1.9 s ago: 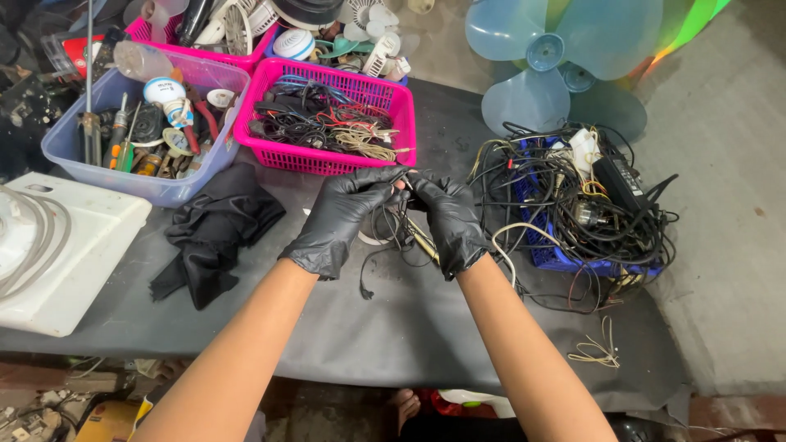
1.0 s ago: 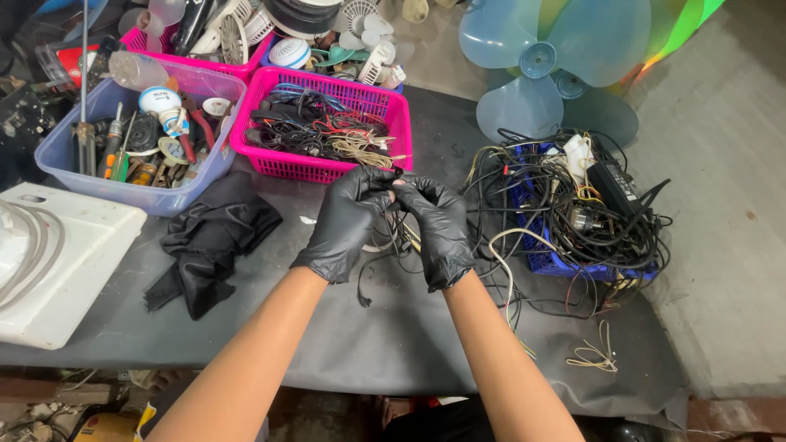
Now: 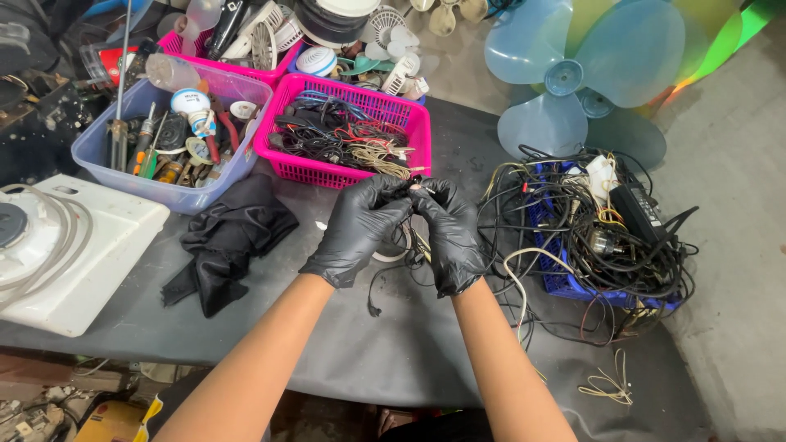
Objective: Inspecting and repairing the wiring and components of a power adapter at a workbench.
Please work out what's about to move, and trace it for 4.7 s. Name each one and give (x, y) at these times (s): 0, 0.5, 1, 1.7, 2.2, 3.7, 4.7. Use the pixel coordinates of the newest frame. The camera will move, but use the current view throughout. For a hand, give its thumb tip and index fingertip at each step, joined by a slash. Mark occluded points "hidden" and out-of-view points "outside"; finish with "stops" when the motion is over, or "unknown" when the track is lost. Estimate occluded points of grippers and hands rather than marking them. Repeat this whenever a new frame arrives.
thin black earphone cable: (407, 219) (405, 216) (401, 217) (392, 207) (386, 211) (367, 229) (372, 260)
left hand: (413, 203)/(411, 183) (406, 197)/(404, 173) (406, 215)/(410, 181) (394, 186)/(391, 161) (384, 173)/(378, 149) (343, 154)/(350, 127) (375, 166)/(382, 134)
right hand: (408, 184)/(410, 182) (409, 186)/(410, 192) (396, 195)/(399, 194) (396, 207)/(400, 199) (389, 219)/(391, 210) (385, 269)/(381, 241) (372, 261)/(361, 242)

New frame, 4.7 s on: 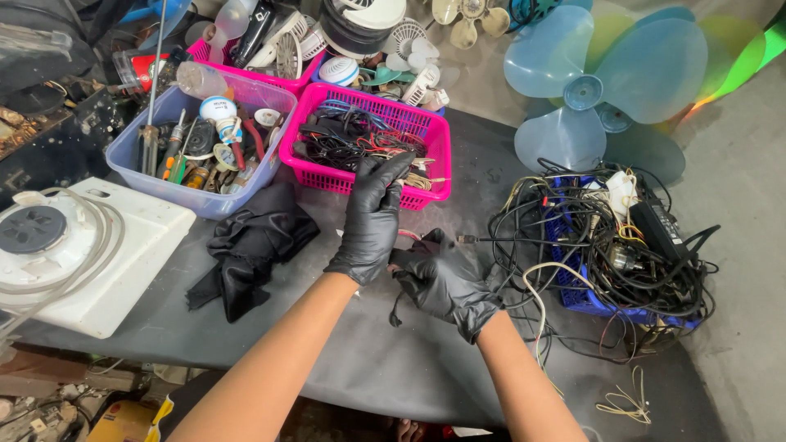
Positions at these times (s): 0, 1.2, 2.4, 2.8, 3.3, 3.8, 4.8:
thin black earphone cable: (398, 273) (406, 232) (425, 228) (428, 227) (425, 236) (411, 222) (416, 224)
left hand: (403, 180)/(412, 148) (400, 183)/(411, 170) (429, 210)/(439, 197) (438, 209)/(450, 189) (435, 211)/(452, 197) (417, 197)/(430, 197) (420, 203)/(430, 190)
right hand: (397, 273)/(386, 254) (408, 232)/(409, 235) (448, 221)/(448, 216) (446, 206)/(446, 207) (435, 214)/(437, 215) (433, 214)/(423, 208) (427, 198)/(436, 195)

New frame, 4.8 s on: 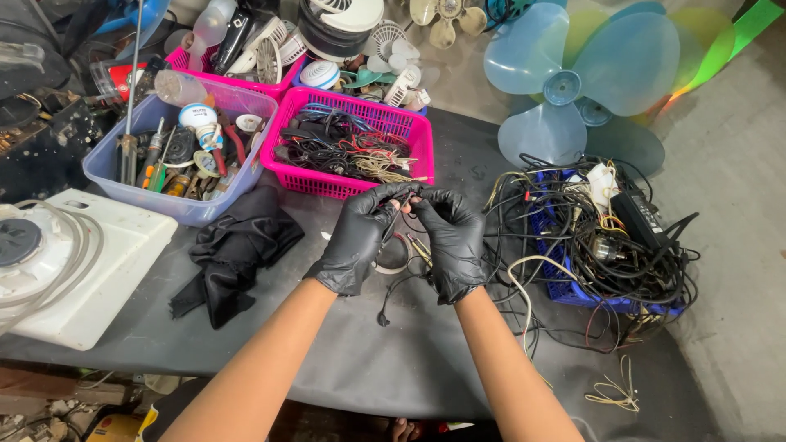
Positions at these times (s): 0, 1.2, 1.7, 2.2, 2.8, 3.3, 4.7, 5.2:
thin black earphone cable: (398, 221) (400, 219) (403, 220) (410, 222) (424, 223) (415, 220) (416, 224) (399, 219)
left hand: (402, 200)/(412, 187) (407, 205)/(417, 182) (408, 209)/(422, 183) (414, 217)/(425, 180) (408, 248)/(419, 195) (438, 236)/(421, 172) (433, 222)/(436, 185) (413, 214)/(410, 196)
right hand: (408, 195)/(417, 191) (408, 204)/(412, 196) (402, 200)/(410, 195) (416, 194)/(425, 189) (449, 183)/(459, 179) (422, 186)/(435, 180) (423, 200)/(426, 197) (409, 205)/(411, 199)

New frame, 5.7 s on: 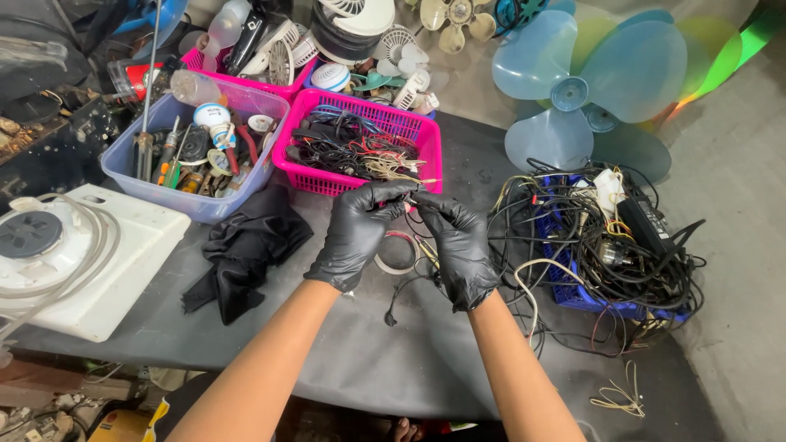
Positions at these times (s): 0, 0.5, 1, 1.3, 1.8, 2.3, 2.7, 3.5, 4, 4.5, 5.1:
thin black earphone cable: (409, 214) (398, 208) (382, 209) (383, 206) (386, 206) (393, 213) (373, 215) (395, 249) (416, 227) (410, 223) (400, 208)
left hand: (418, 203)/(414, 182) (404, 186)/(401, 177) (387, 171)/(391, 169) (380, 170)/(384, 172) (381, 172)/(388, 174) (398, 185)/(408, 190) (353, 163)/(368, 158) (401, 194)/(403, 199) (415, 242)/(431, 205) (411, 209)/(424, 182) (398, 188)/(407, 184)
right hand: (414, 210)/(415, 196) (396, 213)/(406, 206) (376, 234)/(379, 226) (388, 232)/(390, 218) (384, 239)/(392, 212) (372, 249)/(393, 216) (391, 236)/(390, 230) (395, 248)/(390, 242) (431, 207)/(440, 216) (432, 202)/(430, 219) (389, 218)/(408, 191)

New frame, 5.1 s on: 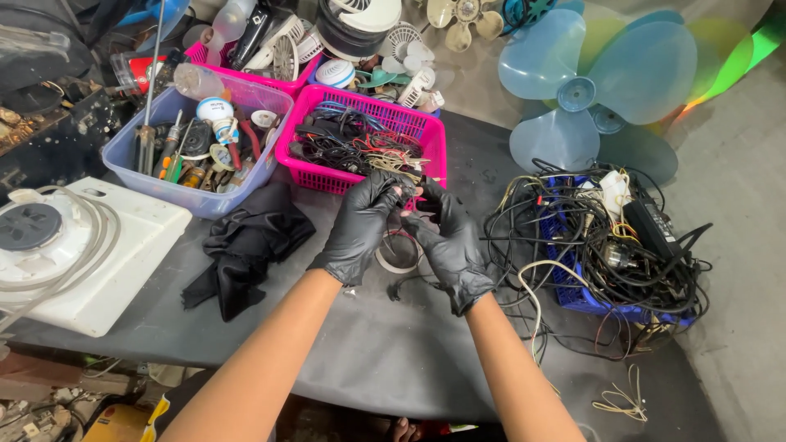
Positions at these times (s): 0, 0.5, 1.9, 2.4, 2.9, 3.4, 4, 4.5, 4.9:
thin black earphone cable: (403, 206) (410, 209) (411, 212) (382, 217) (400, 226) (392, 226) (423, 229) (416, 220) (413, 223)
left hand: (401, 187)/(411, 182) (411, 189)/(412, 177) (404, 188)/(430, 190) (404, 157)/(409, 148) (414, 206)/(403, 173) (396, 191)/(395, 166) (428, 207)/(423, 233) (407, 192)/(419, 207) (401, 185)/(402, 228)
right hand: (392, 217)/(412, 189) (408, 204)/(414, 199) (412, 202)/(413, 200) (376, 255)/(373, 255) (402, 241)/(398, 248) (397, 241)/(393, 241) (430, 199)/(436, 201) (441, 192)/(417, 188) (422, 211)/(412, 188)

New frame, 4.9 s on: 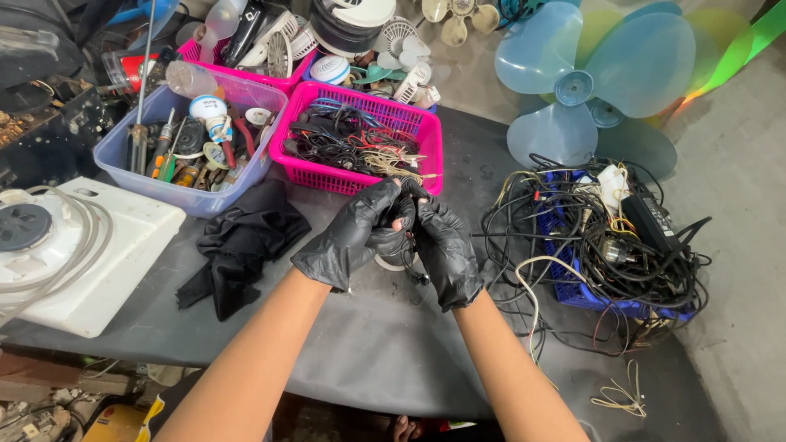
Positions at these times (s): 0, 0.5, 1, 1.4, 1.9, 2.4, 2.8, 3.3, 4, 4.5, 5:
left hand: (396, 182)/(398, 226) (410, 182)/(418, 205) (406, 177)/(404, 212) (405, 178)/(400, 211) (405, 187)/(405, 209) (409, 190)/(398, 219) (422, 183)/(410, 217) (401, 177)/(408, 207) (402, 188)/(409, 195) (410, 197)/(416, 209) (409, 190)/(411, 204)
right hand: (419, 209)/(408, 185) (433, 196)/(428, 190) (427, 209)/(429, 200) (418, 219)/(419, 203) (416, 203)/(416, 195) (422, 193)/(426, 190) (399, 211)/(402, 194) (414, 217)/(415, 214) (415, 204)/(417, 204) (427, 198)/(430, 205) (434, 192)/(433, 208)

